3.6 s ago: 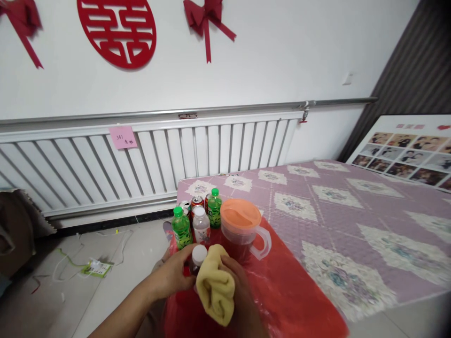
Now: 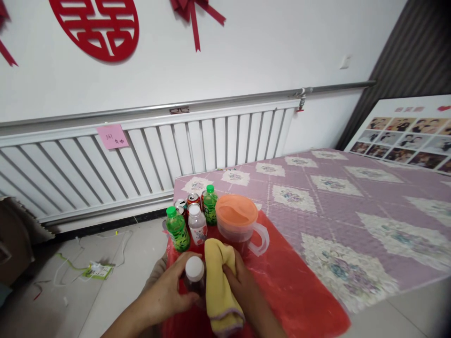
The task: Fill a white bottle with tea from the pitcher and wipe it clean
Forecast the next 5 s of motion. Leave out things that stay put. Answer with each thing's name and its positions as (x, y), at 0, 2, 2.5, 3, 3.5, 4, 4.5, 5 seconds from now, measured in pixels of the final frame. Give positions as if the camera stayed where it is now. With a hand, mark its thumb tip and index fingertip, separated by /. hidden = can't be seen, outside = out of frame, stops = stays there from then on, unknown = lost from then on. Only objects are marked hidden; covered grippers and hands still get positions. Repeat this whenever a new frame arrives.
yellow cloth: (221, 286) (220, 290) (228, 292) (218, 303) (222, 298) (227, 282) (227, 288) (227, 288)
left hand: (192, 298)/(204, 259) (192, 291)/(204, 257) (194, 289)/(200, 255) (193, 283)/(197, 255) (191, 287)/(202, 252) (210, 293)/(202, 251) (194, 297)/(205, 257) (190, 293)/(200, 258)
right hand: (223, 263)/(220, 244) (220, 266)/(220, 242) (225, 271)/(224, 248) (220, 285)/(220, 252) (223, 275)/(224, 246) (226, 259)/(227, 242) (224, 264)/(224, 245) (225, 266)/(224, 248)

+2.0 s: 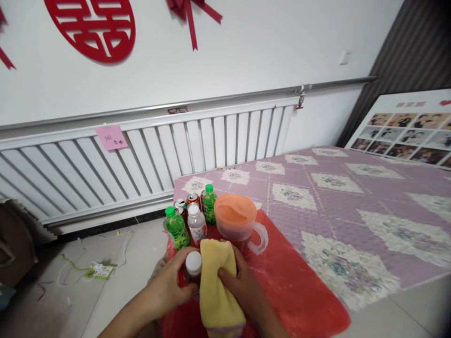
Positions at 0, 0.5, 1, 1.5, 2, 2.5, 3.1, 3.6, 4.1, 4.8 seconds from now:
yellow cloth: (219, 288) (227, 290) (216, 301) (221, 296) (226, 281) (226, 286) (226, 287) (229, 287) (224, 291) (230, 286)
left hand: (191, 290)/(203, 256) (193, 287)/(200, 254) (192, 282)/(197, 254) (190, 286)/(201, 251) (210, 292)/(201, 250) (193, 296)/(204, 256) (189, 292)/(199, 257) (188, 291)/(199, 255) (193, 288)/(199, 259) (199, 282)/(197, 253)
right hand: (219, 265)/(219, 240) (225, 270)/(223, 247) (219, 284)/(219, 251) (222, 273)/(223, 245) (225, 258)/(226, 240) (223, 263)/(223, 244) (224, 265)/(223, 246) (229, 264)/(230, 241) (226, 270)/(228, 243) (229, 266)/(232, 244)

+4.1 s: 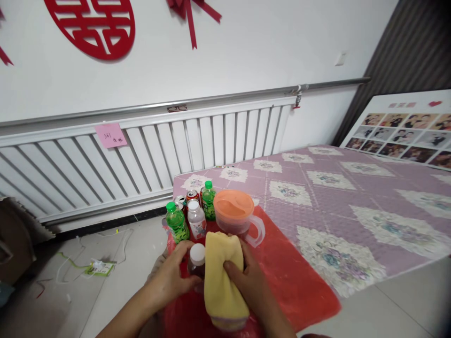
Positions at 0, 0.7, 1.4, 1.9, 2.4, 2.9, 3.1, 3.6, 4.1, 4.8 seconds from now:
yellow cloth: (224, 280) (229, 276) (225, 273) (228, 286) (233, 282) (225, 282) (225, 279) (223, 284) (217, 267) (224, 310)
left hand: (194, 278)/(199, 251) (200, 272)/(198, 245) (189, 286)/(208, 248) (185, 282)/(198, 242) (188, 280)/(197, 250) (196, 285)/(204, 250) (193, 285)/(203, 247) (198, 282)/(197, 249) (185, 279)/(197, 246) (192, 277)/(195, 243)
right hand: (225, 260)/(227, 236) (229, 257)/(231, 237) (223, 249)/(222, 236) (227, 269)/(223, 246) (232, 258)/(233, 241) (223, 259)/(223, 241) (222, 256)/(222, 240) (221, 260)/(225, 245) (213, 248)/(218, 237) (219, 288)/(233, 255)

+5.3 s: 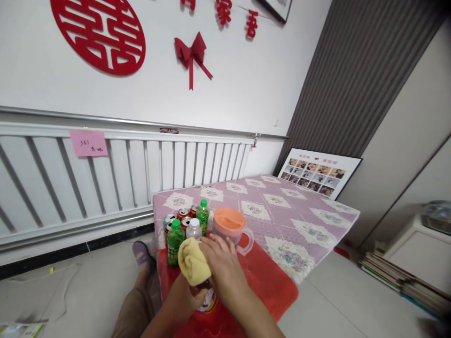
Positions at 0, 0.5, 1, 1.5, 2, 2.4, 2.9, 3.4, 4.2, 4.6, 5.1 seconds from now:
white-capped bottle of tea: (204, 293) (199, 272) (195, 273) (199, 283) (199, 281) (196, 277) (201, 283) stops
yellow cloth: (194, 261) (210, 296) (219, 295) (228, 299) (226, 302) (218, 291) (229, 293) (221, 305) (222, 306) (219, 294) (230, 283)
left hand: (203, 290)/(205, 263) (205, 285)/(204, 262) (197, 293)/(202, 259) (201, 286)/(197, 255) (193, 288)/(202, 258) (199, 269)/(199, 256) (196, 268)/(203, 252) (197, 269)/(204, 256) (199, 269)/(208, 253) (198, 271)/(209, 254) (200, 281)/(198, 245)
right hand: (203, 261)/(196, 245) (216, 312)/(210, 291) (230, 276)/(231, 259) (234, 281)/(234, 266) (230, 284)/(229, 268) (222, 272)/(220, 256) (233, 274)/(235, 260) (224, 284)/(222, 269) (226, 288)/(225, 270) (223, 274)/(220, 261) (232, 264)/(231, 253)

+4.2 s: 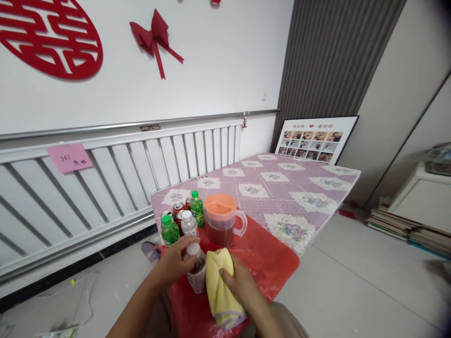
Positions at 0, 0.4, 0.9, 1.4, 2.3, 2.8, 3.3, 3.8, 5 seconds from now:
white-capped bottle of tea: (197, 269) (194, 268) (198, 269) (196, 268) (196, 268) (195, 263) (196, 268) (192, 260) (196, 264)
yellow cloth: (223, 286) (217, 276) (226, 264) (220, 268) (218, 265) (213, 280) (214, 278) (205, 266) (210, 265)
left hand: (193, 257)/(201, 241) (192, 259)/(202, 241) (196, 268)/(192, 235) (196, 274)/(192, 245) (196, 275)/(193, 245) (201, 269)/(192, 246) (192, 276)/(202, 245) (200, 265)/(191, 243) (199, 270)/(202, 245)
right hand: (224, 269)/(223, 253) (218, 257)/(216, 246) (226, 247)/(226, 236) (217, 252)/(213, 245) (217, 252)/(217, 232) (216, 277)/(213, 251) (219, 276)/(213, 250) (217, 284)/(211, 249) (220, 277)/(214, 248)

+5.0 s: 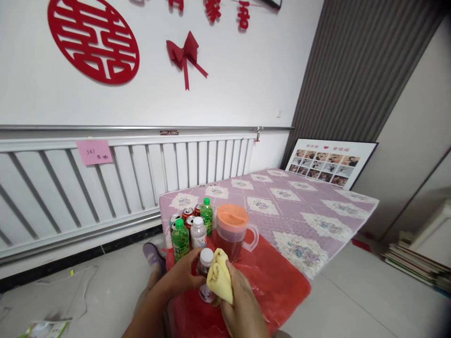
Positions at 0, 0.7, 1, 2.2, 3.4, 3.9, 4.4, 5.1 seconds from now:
white-capped bottle of tea: (206, 274) (206, 266) (210, 272) (206, 269) (209, 264) (209, 282) (208, 277) (205, 270)
yellow cloth: (220, 277) (219, 280) (224, 276) (220, 282) (207, 297) (203, 246) (228, 279) (231, 293)
left hand: (209, 281)/(212, 254) (212, 278)/(208, 249) (213, 283)/(205, 254) (209, 280)/(209, 248) (205, 268)/(202, 252) (209, 276)/(204, 253) unknown
right hand: (229, 291)/(224, 260) (227, 295)/(221, 265) (230, 288)/(227, 260) (228, 295)/(223, 266) (222, 311)/(206, 275) (215, 254)/(203, 234) (231, 276)/(225, 254) (234, 273)/(235, 257)

